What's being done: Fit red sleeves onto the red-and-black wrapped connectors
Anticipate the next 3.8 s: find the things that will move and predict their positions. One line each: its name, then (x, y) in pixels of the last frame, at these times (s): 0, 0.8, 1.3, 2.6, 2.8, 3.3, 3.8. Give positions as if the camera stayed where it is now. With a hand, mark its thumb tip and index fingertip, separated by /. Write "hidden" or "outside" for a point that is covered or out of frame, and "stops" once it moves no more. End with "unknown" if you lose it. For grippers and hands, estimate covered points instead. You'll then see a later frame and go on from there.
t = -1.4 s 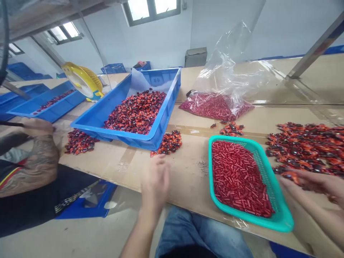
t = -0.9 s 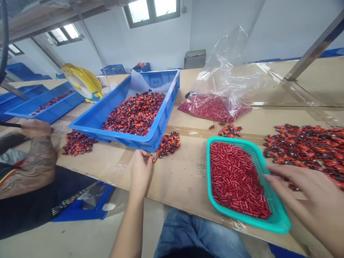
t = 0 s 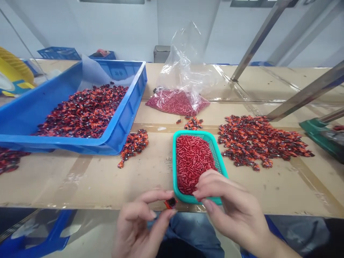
red-and-black wrapped connector: (170, 204) (189, 220) hidden hidden hidden hidden hidden
red-and-black wrapped connector: hidden hidden hidden (145, 185) (149, 191) (165, 205) (173, 219)
left hand: (165, 209)/(151, 221) (184, 225)/(187, 246) unknown
right hand: (201, 195)/(195, 197) (188, 228)/(193, 217) outside/(192, 227) (197, 163)/(197, 166) (198, 163)/(197, 162) (186, 202)/(177, 205) (182, 229)/(178, 226)

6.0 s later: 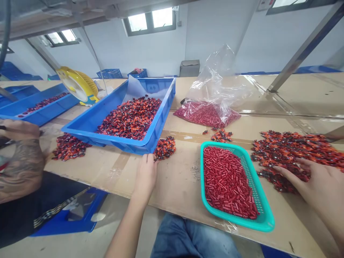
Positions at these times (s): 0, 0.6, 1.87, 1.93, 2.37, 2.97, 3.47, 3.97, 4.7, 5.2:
red-and-black wrapped connector: hidden (185, 189) (234, 255) (234, 253) (231, 235) hidden hidden hidden hidden hidden
red-and-black wrapped connector: hidden hidden hidden hidden hidden hidden (174, 178) (197, 203) (213, 219) (228, 254)
small red sleeve: hidden hidden hidden hidden hidden hidden hidden (223, 212) (221, 220) hidden
left hand: (160, 158)/(157, 159) (187, 191)/(180, 181) outside/(207, 252) outside/(206, 248) (233, 238)/(203, 221) (168, 158)/(167, 157) (171, 177)/(172, 175) (201, 209)/(181, 207) (206, 217)/(196, 234) (219, 236)/outside
right hand: (280, 168)/(282, 169) (227, 175)/(225, 178) outside/(222, 246) outside/(225, 246) (251, 250)/(231, 235) (268, 168)/(273, 166) (226, 176)/(224, 179) (225, 213)/(224, 211) (225, 225)/(224, 223) outside/(218, 233)

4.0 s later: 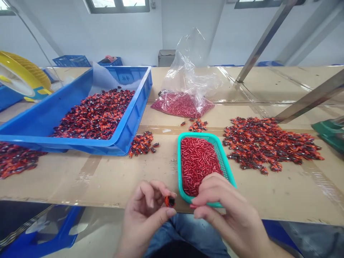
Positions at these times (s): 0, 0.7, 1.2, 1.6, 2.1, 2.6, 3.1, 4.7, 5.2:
red-and-black wrapped connector: (169, 201) (184, 215) (196, 250) (204, 248) hidden hidden hidden hidden hidden
red-and-black wrapped connector: hidden hidden hidden hidden hidden hidden (163, 168) (190, 212) (210, 204)
small red sleeve: (193, 206) (190, 216) hidden hidden hidden hidden hidden hidden hidden
left hand: (173, 206)/(152, 210) (179, 214)/(166, 237) (187, 235)/outside (201, 248)/outside (211, 242)/(204, 257) (156, 153)/(158, 154) (162, 170)/(160, 167) (185, 209)/(189, 228) unknown
right hand: (194, 207)/(195, 205) (193, 221)/(194, 218) outside/(190, 227) outside/(191, 230) outside/(200, 239) unknown

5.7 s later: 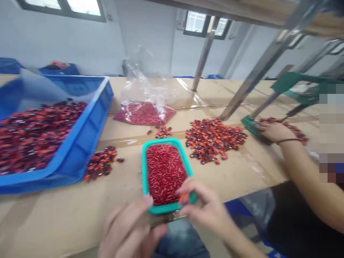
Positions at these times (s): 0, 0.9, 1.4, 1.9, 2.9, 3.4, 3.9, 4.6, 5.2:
red-and-black wrapped connector: (120, 160) (125, 175) (144, 211) (150, 224) (205, 152) hidden hidden hidden hidden
red-and-black wrapped connector: hidden hidden hidden hidden hidden (109, 170) (126, 196) (148, 222) (161, 249)
left hand: (148, 222)/(150, 224) (123, 176)/(128, 171) (141, 219)/(139, 216) (145, 225)/(154, 237) (111, 179)/(113, 178) (107, 174)/(110, 171) (129, 196)/(125, 194) (150, 227)/(143, 224) (158, 243)/(165, 241)
right hand: (178, 211)/(180, 195) (167, 175)/(168, 180) (155, 215)/(151, 214) (147, 235)/(158, 214) (206, 146)/(207, 153) (184, 161)/(184, 158) (173, 168)/(176, 173) (156, 209)/(153, 218) outside/(151, 237)

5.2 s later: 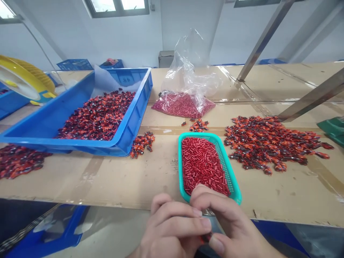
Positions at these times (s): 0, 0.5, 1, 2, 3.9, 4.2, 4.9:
red-and-black wrapped connector: (207, 237) (202, 212) hidden hidden hidden hidden hidden
red-and-black wrapped connector: hidden hidden hidden (180, 192) (209, 229) (235, 157) hidden
left hand: (199, 229)/(214, 231) (204, 215)/(202, 213) (158, 152)/(156, 151) (181, 194)/(170, 195) unknown
right hand: (209, 246)/(194, 221) (212, 220)/(200, 216) (246, 149)/(247, 150) (200, 190)/(201, 189) (210, 248)/(195, 218) (234, 159)/(235, 158) (204, 165)/(203, 169)

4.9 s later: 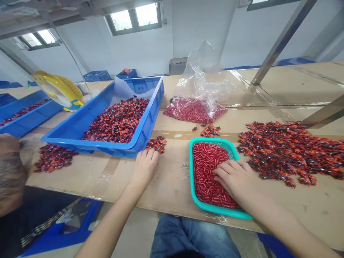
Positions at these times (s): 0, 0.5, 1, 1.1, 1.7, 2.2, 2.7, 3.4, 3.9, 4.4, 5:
red-and-black wrapped connector: hidden (162, 164) (196, 194) (199, 199) (202, 211) (207, 215) (212, 234) (214, 227) (214, 228) (216, 224) (219, 240)
small red sleeve: hidden (214, 172) (201, 200) (204, 203) (209, 215) (211, 217) (213, 221) (218, 228) hidden hidden hidden
left hand: (159, 158)/(158, 154) (160, 163)/(159, 167) (192, 189)/(188, 190) (194, 195)/(193, 192) (190, 208)/(191, 226) (194, 209)/(194, 242) (203, 216)/(186, 253) (215, 226)/(187, 238) (211, 223)/(188, 241) (211, 217)/(189, 238) (226, 238)/(222, 243)
right hand: (217, 171)/(215, 175) (218, 175)/(216, 176) (203, 204)/(201, 201) (205, 205)/(203, 203) (212, 217)/(212, 216) (214, 217)/(218, 224) (216, 247)/(204, 214) (226, 221)/(208, 225) (223, 230)/(207, 226) (223, 224)/(203, 218) (230, 247)/(214, 228)

